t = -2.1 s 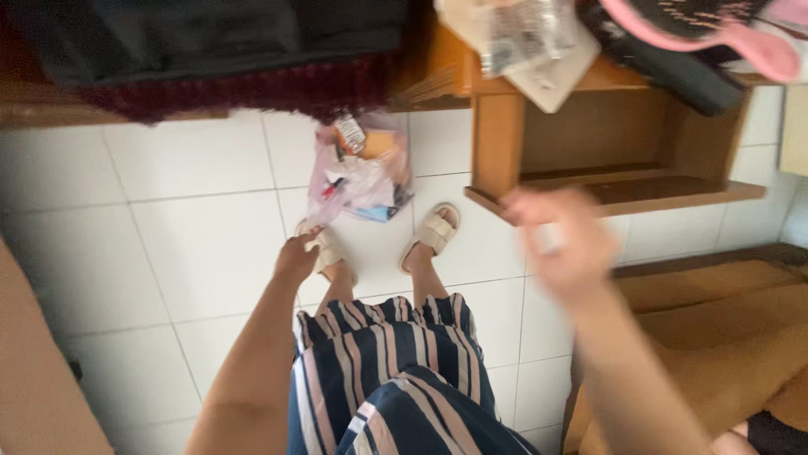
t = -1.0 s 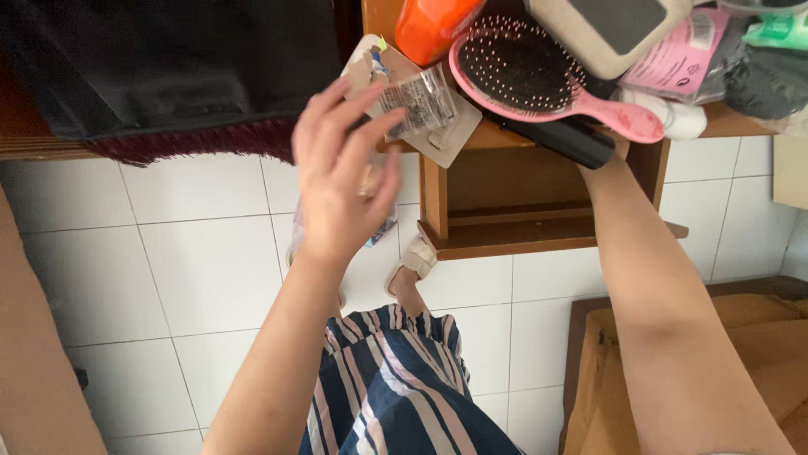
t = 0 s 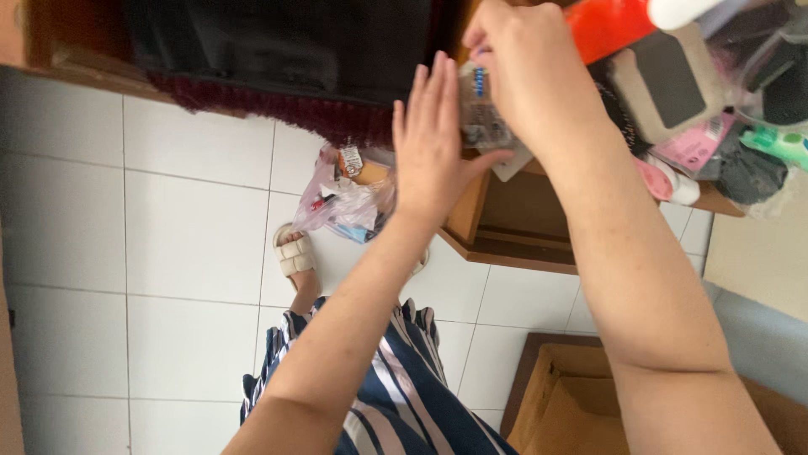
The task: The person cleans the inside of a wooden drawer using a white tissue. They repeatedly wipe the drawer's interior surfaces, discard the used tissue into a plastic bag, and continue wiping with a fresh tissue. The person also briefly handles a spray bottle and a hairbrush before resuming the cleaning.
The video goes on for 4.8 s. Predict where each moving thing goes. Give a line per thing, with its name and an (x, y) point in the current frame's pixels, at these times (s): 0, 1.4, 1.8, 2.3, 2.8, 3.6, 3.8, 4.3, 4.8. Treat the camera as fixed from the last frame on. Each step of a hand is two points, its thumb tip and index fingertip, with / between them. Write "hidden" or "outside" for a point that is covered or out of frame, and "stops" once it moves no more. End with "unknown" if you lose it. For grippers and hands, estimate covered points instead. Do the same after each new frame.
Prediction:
left hand: (508, 160)/(445, 62) (478, 162)/(388, 72) (299, 230)/(248, 157) outside outside outside outside outside outside
right hand: (477, 45)/(474, 39) (466, 248)/(460, 230) (568, 222)/(582, 229) (141, 65)/outside outside outside outside outside outside

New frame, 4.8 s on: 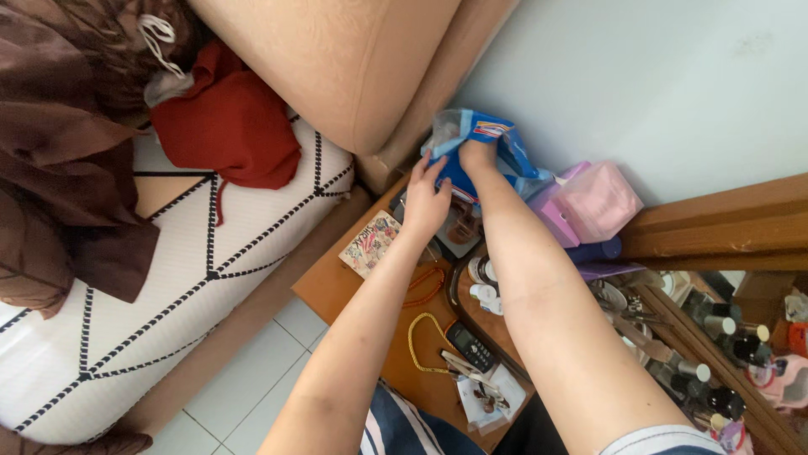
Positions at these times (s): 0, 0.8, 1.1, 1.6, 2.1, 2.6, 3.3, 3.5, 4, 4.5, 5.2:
blue tissue pack: (475, 150) (538, 145) (569, 229) (569, 229) (569, 229) hidden hidden hidden hidden hidden hidden
left hand: (446, 180)/(443, 156) (517, 162)/(505, 126) (723, 333)/(739, 274) outside outside outside outside outside outside outside outside
right hand: (461, 132)/(465, 127) outside outside outside outside outside outside outside outside outside outside

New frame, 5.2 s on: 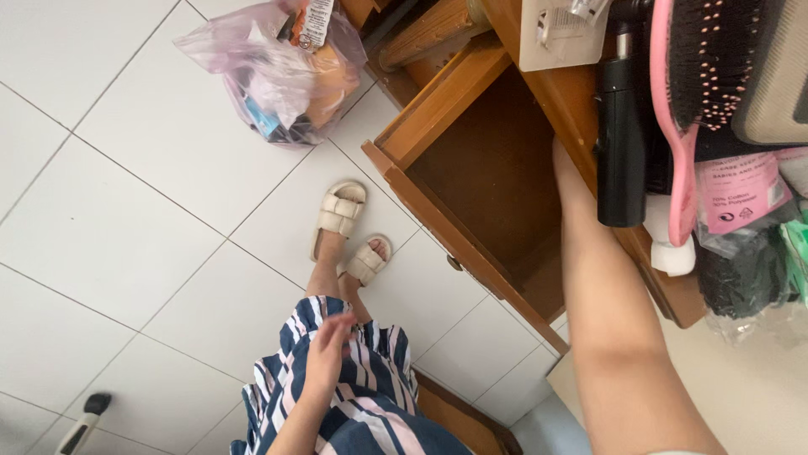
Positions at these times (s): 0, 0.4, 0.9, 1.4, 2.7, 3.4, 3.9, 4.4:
white tissue: hidden (483, 185) (483, 196) (504, 182) (499, 242) (511, 224) (504, 242) (548, 181)
left hand: (344, 323)/(355, 315) (450, 194)/(362, 137) (430, 190)/(340, 127) (427, 195)/(337, 134) (434, 201)/(349, 127) (431, 200)/(349, 130) stops
right hand: (578, 122)/(585, 108) (517, 188)/(502, 179) (501, 185)/(502, 165) (500, 173)/(493, 161) (507, 252)/(510, 240) (512, 226)/(520, 209) (507, 244)/(506, 232) (544, 154)/(543, 155)

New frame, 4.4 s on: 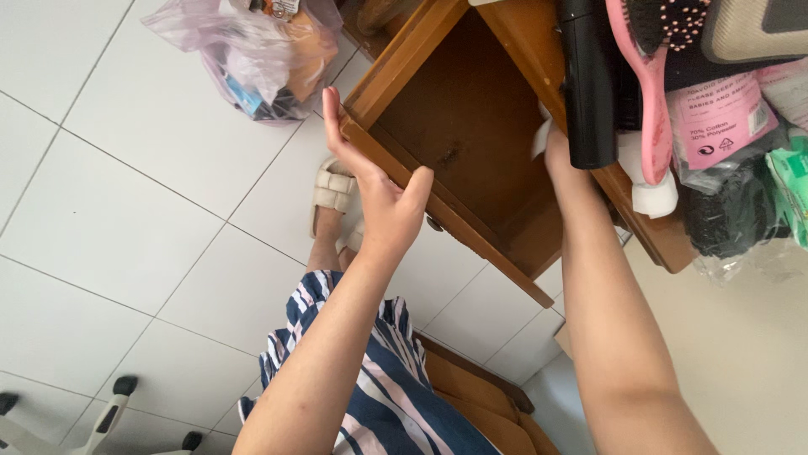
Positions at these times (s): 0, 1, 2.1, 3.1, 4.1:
white tissue: (542, 135) (404, 122) (465, 144) (440, 169) (533, 202)
right hand: (535, 108)/(534, 109) (423, 124)/(396, 112) (473, 139)/(466, 129) (457, 175)/(441, 166) (543, 183)/(539, 192)

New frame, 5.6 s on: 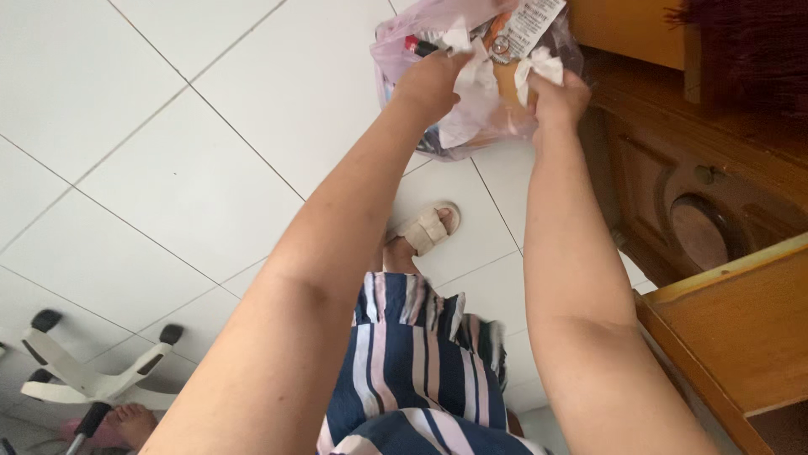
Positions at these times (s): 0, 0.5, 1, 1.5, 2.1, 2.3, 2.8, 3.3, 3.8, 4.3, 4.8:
white tissue: (538, 71) (500, 100) (493, 103) (509, 93) (520, 92) (523, 133) outside (747, 383) (709, 339) (661, 357) (709, 363)
left hand: (453, 102)/(470, 53) (435, 138)/(446, 141) (435, 140)/(447, 141) (435, 139)/(449, 140) (411, 128)/(440, 97) (406, 145)/(432, 110) (454, 239)/(491, 222) (496, 283)/(535, 269) (445, 264)/(481, 247) (420, 256)/(457, 232) (413, 251)/(450, 226)
right hand: (528, 76)/(534, 70) (504, 105)/(510, 103) (497, 104)/(504, 99) (511, 114)/(516, 109) (517, 111)/(520, 101) (523, 161)/(522, 141) outside (779, 390)/outside (708, 349)/(715, 334) (679, 371)/(678, 357) (714, 365)/(699, 366)

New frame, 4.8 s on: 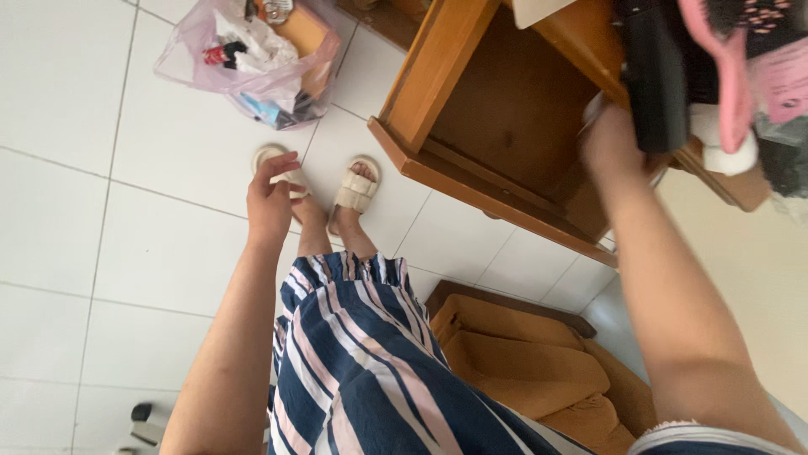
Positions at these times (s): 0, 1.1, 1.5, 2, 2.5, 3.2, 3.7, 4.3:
white tissue: (592, 111) (440, 122) (542, 138) (541, 103) (516, 120) (512, 113) (493, 129) (548, 96)
left hand: (284, 191)/(295, 158) (302, 194)/(313, 165) (291, 217)/(302, 198) (289, 156)/(299, 132) (409, 97)/(439, 67) (407, 98)/(443, 67) (409, 101)/(445, 75) (416, 101)/(448, 76)
right hand: (592, 109)/(591, 121) (456, 137)/(450, 134) (544, 150)/(537, 143) (551, 111)/(548, 96) (531, 124)/(536, 104) (521, 111)/(516, 99) (502, 139)/(490, 135) (545, 106)/(552, 100)

